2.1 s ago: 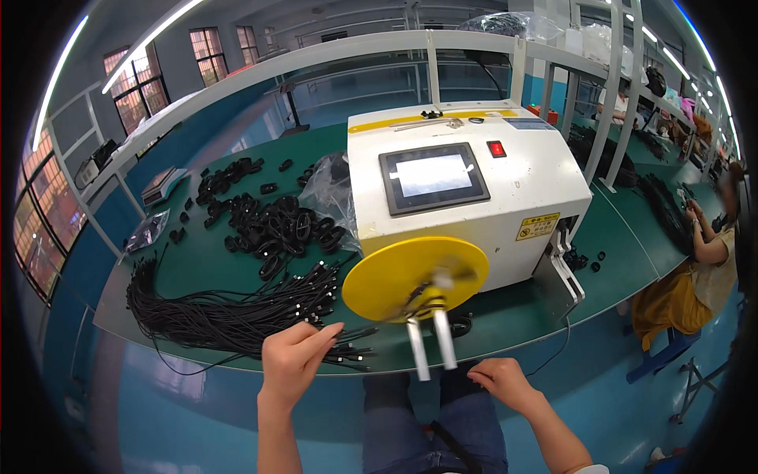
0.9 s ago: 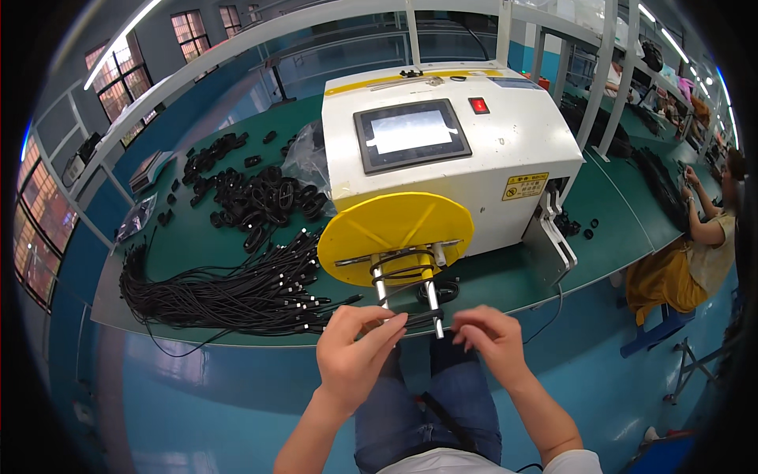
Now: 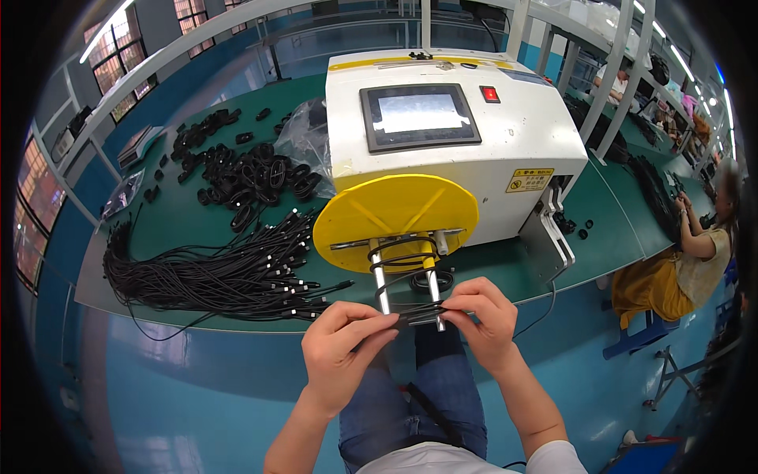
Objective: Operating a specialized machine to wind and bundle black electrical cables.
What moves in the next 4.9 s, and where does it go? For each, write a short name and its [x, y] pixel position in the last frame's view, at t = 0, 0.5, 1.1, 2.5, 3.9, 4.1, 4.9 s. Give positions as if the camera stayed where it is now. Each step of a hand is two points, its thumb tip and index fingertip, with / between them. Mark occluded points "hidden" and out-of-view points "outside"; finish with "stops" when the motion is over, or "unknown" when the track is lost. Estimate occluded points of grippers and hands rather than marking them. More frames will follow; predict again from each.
black cable: [412, 290] [410, 291] [410, 291] [409, 289] [420, 284] [420, 286] [431, 298]
left hand: [392, 334]/[392, 317] [386, 334]/[385, 319] [392, 330]/[378, 310] [389, 326]/[385, 319] [398, 318]/[400, 250] [398, 317]/[396, 248] [401, 301]/[402, 254]
right hand: [440, 312]/[447, 302] [438, 323]/[441, 301] [446, 310]/[443, 292] [437, 317]/[431, 309] [446, 264]/[444, 248] [423, 258]/[421, 251] [423, 276]/[421, 266]

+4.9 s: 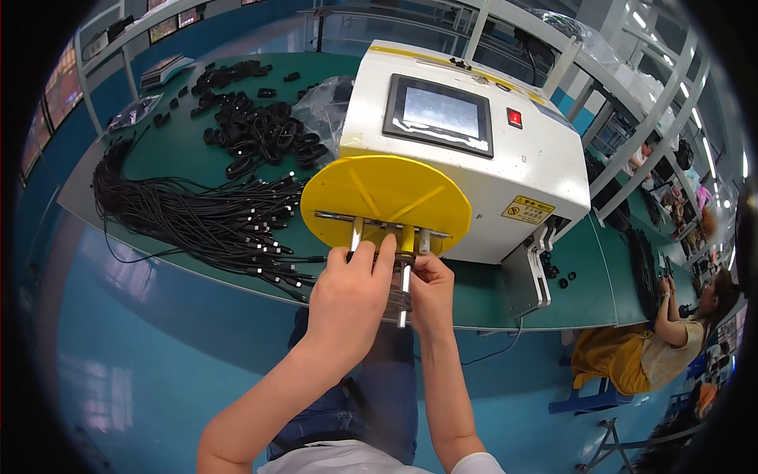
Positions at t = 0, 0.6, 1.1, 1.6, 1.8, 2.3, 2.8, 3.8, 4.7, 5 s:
black cable: [399, 296] [387, 363] [364, 366] [373, 364] [376, 363] [382, 361] [378, 366] [408, 360] [423, 349] [399, 348]
small black band: hidden hidden hidden hidden hidden hidden hidden [542, 272] [445, 363] [422, 362]
left hand: [369, 290]/[384, 242] [367, 374]/[374, 334] [379, 390]/[381, 382] [381, 400]/[377, 390] [384, 397]/[380, 384] [393, 377]/[386, 361] [386, 371]/[386, 361] [416, 372]/[405, 361] [442, 373]/[441, 367] [414, 374]/[415, 363]
right hand: [398, 274]/[398, 263] [395, 356]/[393, 346] [375, 376]/[374, 367] [347, 376]/[339, 368] [347, 372]/[342, 358] [401, 357]/[397, 342] [385, 373]/[393, 344] [534, 280]/[539, 279] [454, 365]/[453, 367] [440, 365]/[434, 373]

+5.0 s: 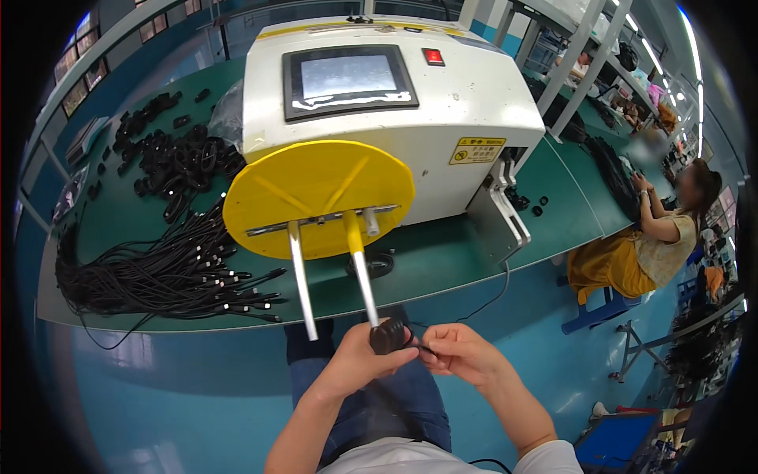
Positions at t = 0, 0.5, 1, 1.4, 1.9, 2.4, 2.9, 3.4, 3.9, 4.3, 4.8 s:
black cable: [388, 337] [381, 327] [380, 329] [395, 326] [402, 334] [403, 330] [400, 320] [383, 332] [382, 343] [392, 350] [399, 354]
small black band: [417, 342] [411, 337] [406, 332] [401, 327] [406, 333] [405, 333] [399, 327] hidden hidden hidden hidden
left hand: [413, 357]/[410, 346] [374, 335]/[374, 313] [393, 345]/[378, 314] [395, 359]/[385, 307] [384, 367]/[387, 321] [390, 366]/[384, 329] [376, 350]/[367, 327] [393, 348]/[384, 298] [385, 336]/[406, 330] [381, 346]/[394, 337] [378, 351]/[389, 335]
right hand: [436, 340]/[433, 350] [373, 365]/[360, 345] [397, 327]/[386, 313] [417, 314]/[406, 310] [422, 322]/[411, 316] [415, 321]/[409, 307] [414, 318]/[410, 302] [394, 338]/[388, 322] [399, 340]/[386, 327] [405, 338]/[383, 324] [410, 339]/[391, 322]

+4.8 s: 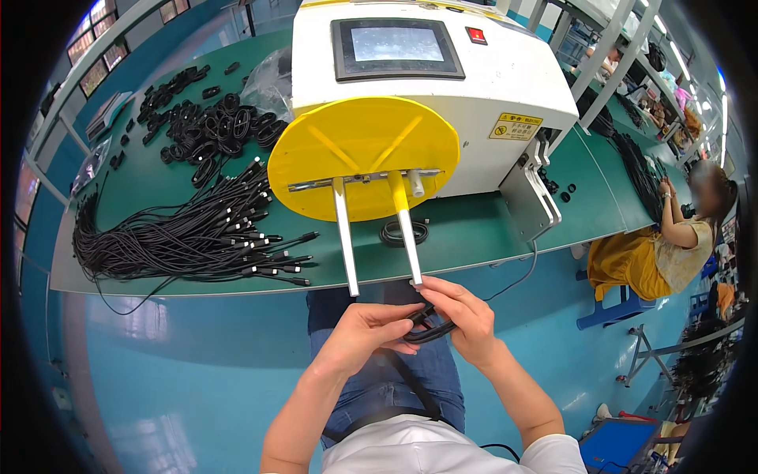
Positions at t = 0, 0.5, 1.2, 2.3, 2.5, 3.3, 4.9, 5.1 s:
black cable: [429, 324] [417, 320] [342, 321] [197, 156] [202, 172] stops
left hand: [407, 320]/[418, 305] [431, 332]/[425, 289] [314, 280]/[346, 297] [195, 147]/[186, 152] [213, 233]/[210, 228] [225, 282]/[222, 272] [222, 99]/[221, 95] [213, 100]/[214, 92]
right hand: [440, 309]/[425, 290] [429, 308]/[409, 281] [415, 300]/[408, 269] [376, 281]/[367, 270] [378, 278]/[369, 268] [358, 292]/[347, 278] [302, 302]/[290, 270] [305, 305]/[295, 272]

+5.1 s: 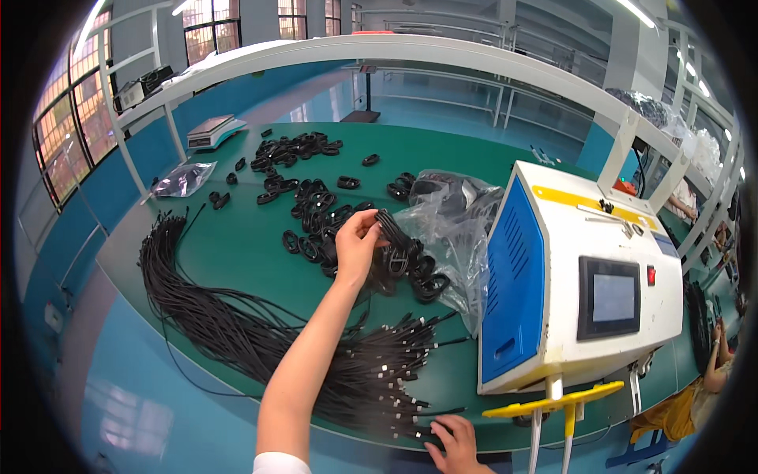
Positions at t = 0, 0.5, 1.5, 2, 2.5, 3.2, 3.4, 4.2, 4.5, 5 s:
coiled black cable bundle: [392, 230] [407, 411] [408, 418] [401, 427] [399, 428] [397, 427] [397, 421] [401, 426] [400, 422] [397, 411]
left hand: [378, 222]/[381, 212] [401, 403]/[409, 386] [398, 428]/[398, 406] [388, 420]/[390, 397] [390, 421]/[392, 408] [386, 425]/[392, 410] [380, 415]/[383, 394] [400, 424]/[392, 408] [399, 418]/[390, 406] [399, 414]/[405, 394]
right hand: [426, 453]/[433, 432] [399, 436]/[420, 402] [413, 437]/[420, 410] [419, 425]/[408, 411] [414, 429]/[406, 413] [405, 440]/[401, 413] [410, 434]/[405, 407] [412, 433]/[391, 424] [408, 434]/[395, 415] [419, 425]/[397, 412]

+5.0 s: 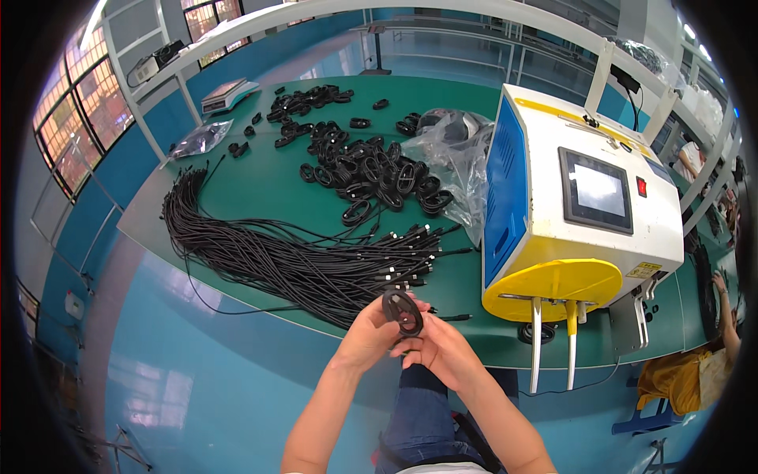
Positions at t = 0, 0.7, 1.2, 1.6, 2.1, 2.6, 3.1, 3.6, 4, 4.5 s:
coiled black cable bundle: [403, 313] [395, 158] [397, 159] [383, 170] [383, 170] [383, 170] [383, 170] hidden hidden hidden
long black cable: hidden hidden hidden hidden [380, 317] [379, 327] [417, 372] [585, 344] [555, 318] [549, 298]
left hand: [404, 312]/[410, 295] [408, 164]/[388, 159] [409, 170]/[389, 157] [364, 215]/[365, 197] [352, 343]/[352, 332] [357, 338]/[351, 317] [388, 374]/[388, 371] [568, 349]/[586, 338] [558, 320]/[561, 314] [548, 306]/[547, 298]
right hand: [423, 323]/[402, 312] [446, 331]/[446, 313] [446, 336]/[446, 316] [442, 342]/[439, 329] [395, 310]/[391, 302] [393, 318]/[395, 316] [447, 390]/[455, 388] [587, 364]/[591, 354] [555, 331]/[559, 323] [547, 315]/[552, 317]

